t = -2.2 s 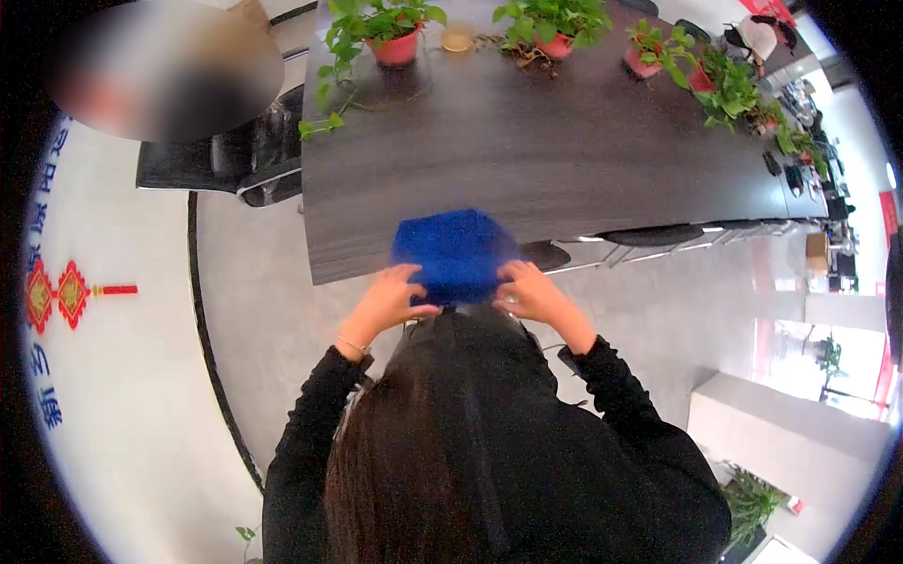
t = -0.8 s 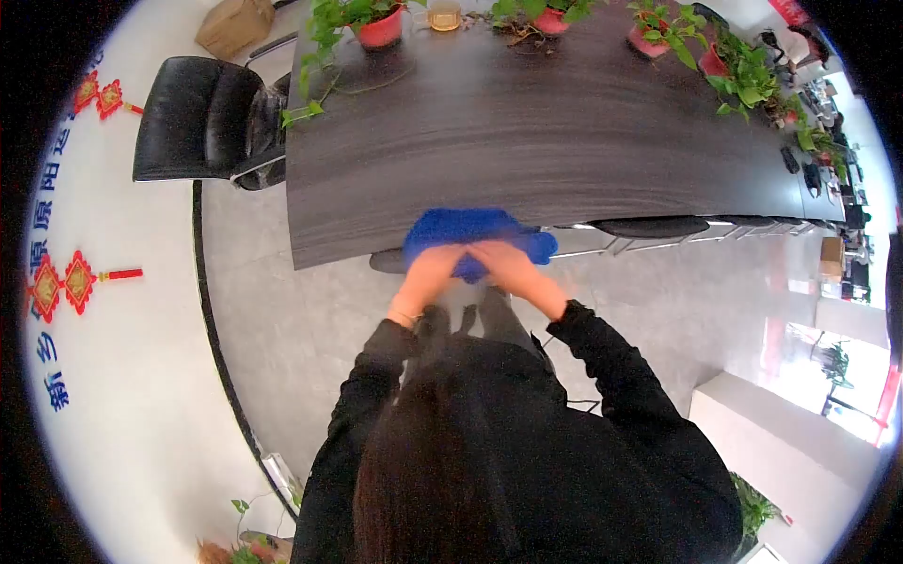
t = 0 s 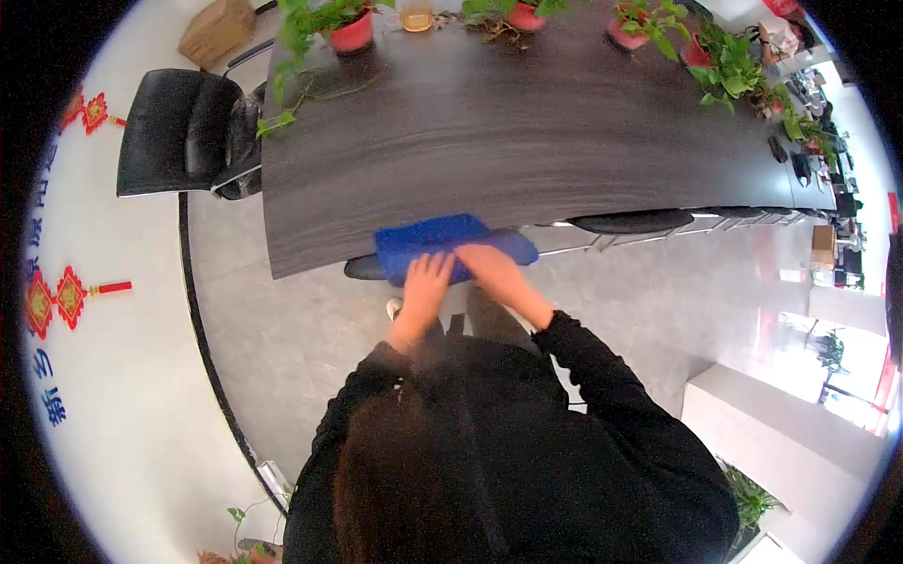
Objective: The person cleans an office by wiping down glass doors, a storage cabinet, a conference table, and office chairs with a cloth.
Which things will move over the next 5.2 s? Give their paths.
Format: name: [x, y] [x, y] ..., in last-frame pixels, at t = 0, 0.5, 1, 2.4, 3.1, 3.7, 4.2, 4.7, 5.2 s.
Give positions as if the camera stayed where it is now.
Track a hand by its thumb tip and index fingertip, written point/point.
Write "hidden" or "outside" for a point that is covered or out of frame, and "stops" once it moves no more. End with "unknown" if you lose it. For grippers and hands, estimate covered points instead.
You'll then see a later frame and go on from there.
blue cleaning cloth: [443, 244] [482, 240] [475, 244] [143, 317] [102, 186] [111, 160] [113, 156] [143, 74] [110, 169]
left hand: [442, 278]/[449, 254] [488, 251]/[498, 234] [482, 258]/[492, 244] [133, 333]/[134, 330] [94, 197]/[94, 187] [106, 166]/[110, 160] [104, 152]/[107, 152] [138, 75]/[143, 71] [111, 162]/[109, 167]
right hand: [472, 269]/[457, 253] [525, 249]/[510, 231] [526, 258]/[507, 239] [146, 287]/[143, 280] [108, 185]/[106, 162] [110, 170]/[111, 150] [116, 168]/[118, 162] [143, 81]/[147, 74] [108, 180]/[107, 173]

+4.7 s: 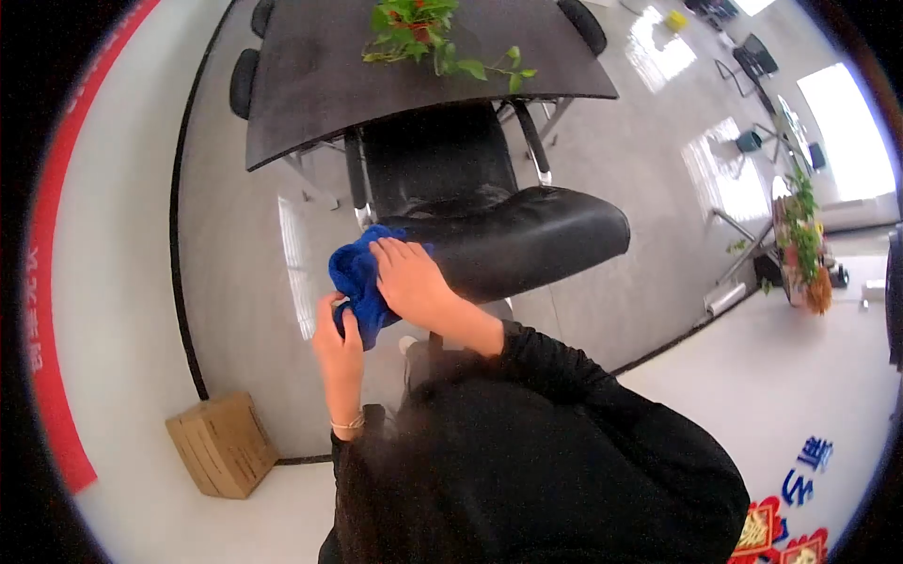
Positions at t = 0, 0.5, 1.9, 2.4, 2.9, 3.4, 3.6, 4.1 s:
blue cleaning cloth: [361, 279] [617, 224] [593, 254] [365, 326] [245, 365] [168, 270] [152, 236] [166, 151]
left hand: [353, 310]/[344, 299] [588, 275]/[607, 252] [567, 256]/[574, 211] [338, 328]/[346, 299] [251, 384]/[236, 363] [157, 302]/[154, 284] [128, 261]/[135, 251] [164, 156]/[169, 142]
right hand: [383, 273]/[379, 241] [623, 252]/[628, 218] [610, 266]/[632, 255] [387, 350]/[401, 318] [250, 358]/[226, 335] [178, 247]/[175, 231] [162, 212]/[163, 193] [160, 141]/[167, 131]

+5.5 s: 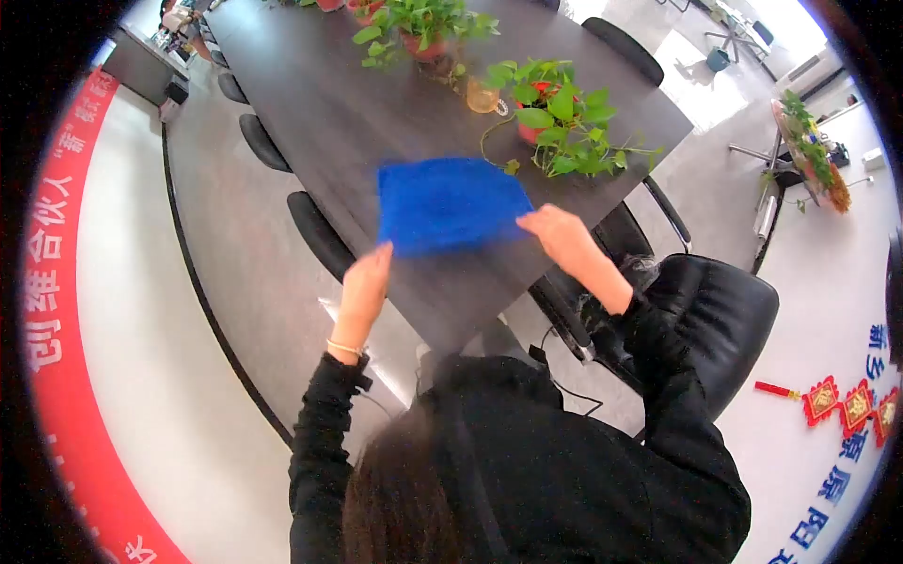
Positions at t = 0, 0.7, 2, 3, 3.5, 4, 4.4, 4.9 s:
blue cleaning cloth: [450, 204] [457, 262] [378, 137] [418, 303] [385, 237] [344, 162] [360, 104] [362, 153]
left hand: [380, 267]/[389, 247] [419, 248]/[413, 225] [373, 145]/[370, 130] [407, 311]/[414, 288] [375, 245]/[380, 222] [339, 170]/[347, 151] [352, 111]/[361, 96] [357, 171]/[374, 149]
right hand: [538, 234]/[522, 221] [490, 236]/[490, 211] [385, 131]/[381, 116] [428, 315]/[435, 288] [391, 252]/[398, 223] [345, 178]/[356, 149] [356, 120]/[373, 98] [359, 173]/[373, 146]

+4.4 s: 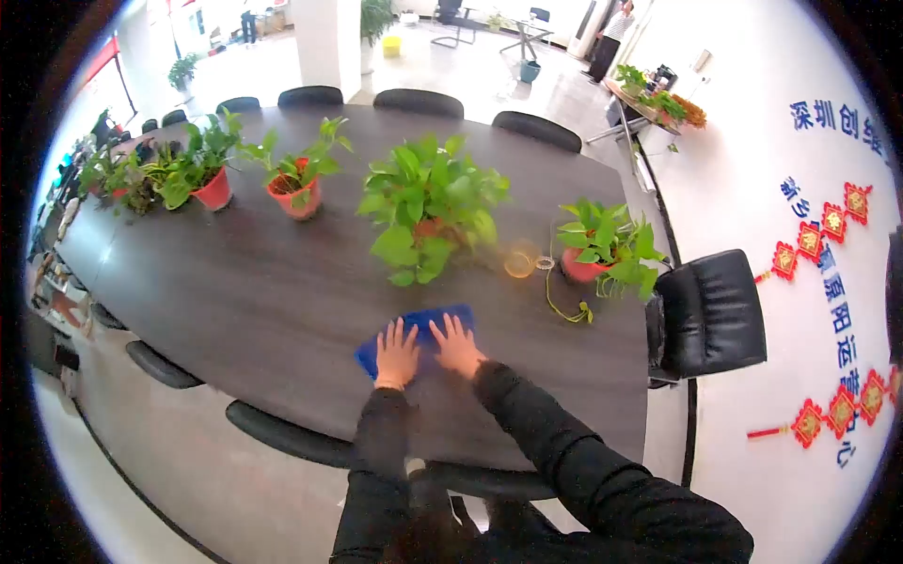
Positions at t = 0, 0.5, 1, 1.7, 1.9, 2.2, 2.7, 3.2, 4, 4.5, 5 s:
blue cleaning cloth: [420, 336] [483, 389] [639, 484] [724, 513] [788, 491] [780, 487] [800, 437] [800, 352] [778, 238] [734, 180] [693, 131]
left hand: [417, 348]/[414, 325] [484, 408]/[484, 376] [634, 493]/[658, 476] [730, 510]/[724, 509] [792, 488]/[787, 495] [783, 478]/[778, 478] [805, 425]/[801, 423] [798, 348]/[795, 346] [778, 244]/[775, 236] [725, 177]/[720, 173] [684, 120]/[684, 121]
right hand: [431, 357]/[430, 320] [505, 409]/[499, 376] [648, 498]/[655, 484] [725, 518]/[727, 514] [751, 519]/[748, 518] [784, 496]/[778, 490] [802, 442]/[794, 445] [804, 357]/[801, 350] [779, 236]/[775, 237] [741, 173]/[738, 172] [693, 127]/[691, 126]

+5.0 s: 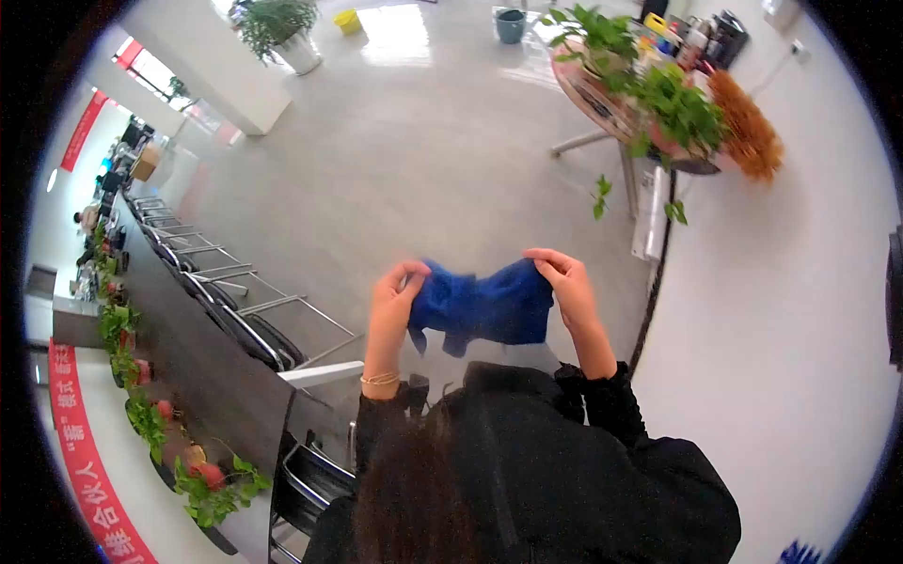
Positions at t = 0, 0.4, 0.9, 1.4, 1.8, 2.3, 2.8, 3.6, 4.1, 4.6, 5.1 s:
blue cleaning cloth: [480, 303] [442, 104] [390, 30] outside outside outside outside outside outside outside outside
left hand: [422, 272]/[427, 271] [408, 136]/[422, 147] [358, 52]/[362, 57] outside outside outside outside outside outside outside outside
right hand: [535, 260]/[524, 256] [446, 75]/[435, 76] outside outside outside outside outside outside outside outside outside

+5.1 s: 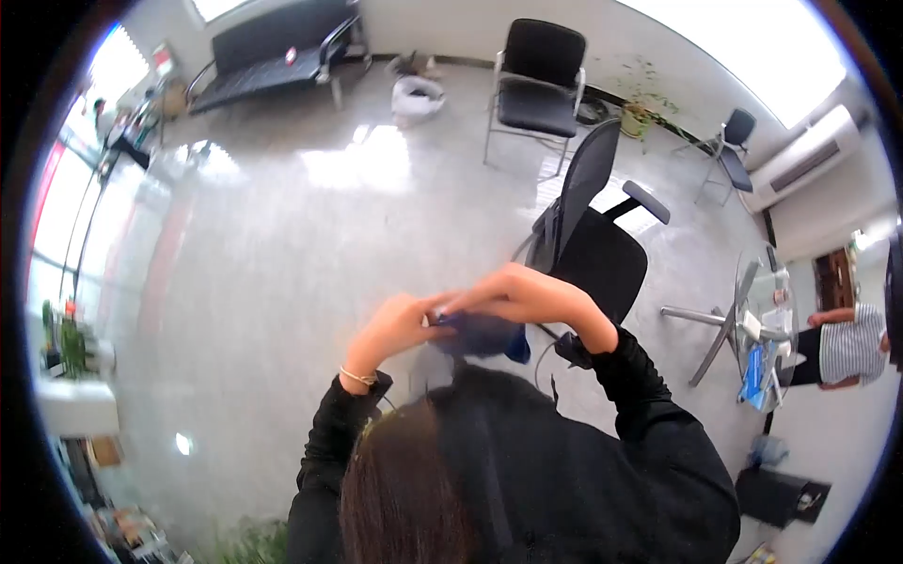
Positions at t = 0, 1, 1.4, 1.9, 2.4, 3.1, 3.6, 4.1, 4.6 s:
blue cleaning cloth: [477, 336] [592, 151] [583, 154] [612, 113] [607, 119] [580, 181] [589, 172] [585, 132] [599, 121]
left hand: [454, 331]/[453, 300] [580, 126]/[566, 103] [581, 168]/[574, 179] [625, 119]/[616, 122] [618, 120]/[610, 124] [580, 198]/[572, 188] [588, 159]/[580, 155] [591, 116]/[583, 115] [600, 113]/[596, 119]
right hand: [477, 312]/[452, 309] [622, 138]/[649, 131] [573, 174]/[587, 169] [607, 109]/[617, 116] [602, 115]/[612, 123] [560, 212]/[576, 200] [582, 172]/[589, 164] [597, 146]/[598, 147] [605, 113]/[614, 119]

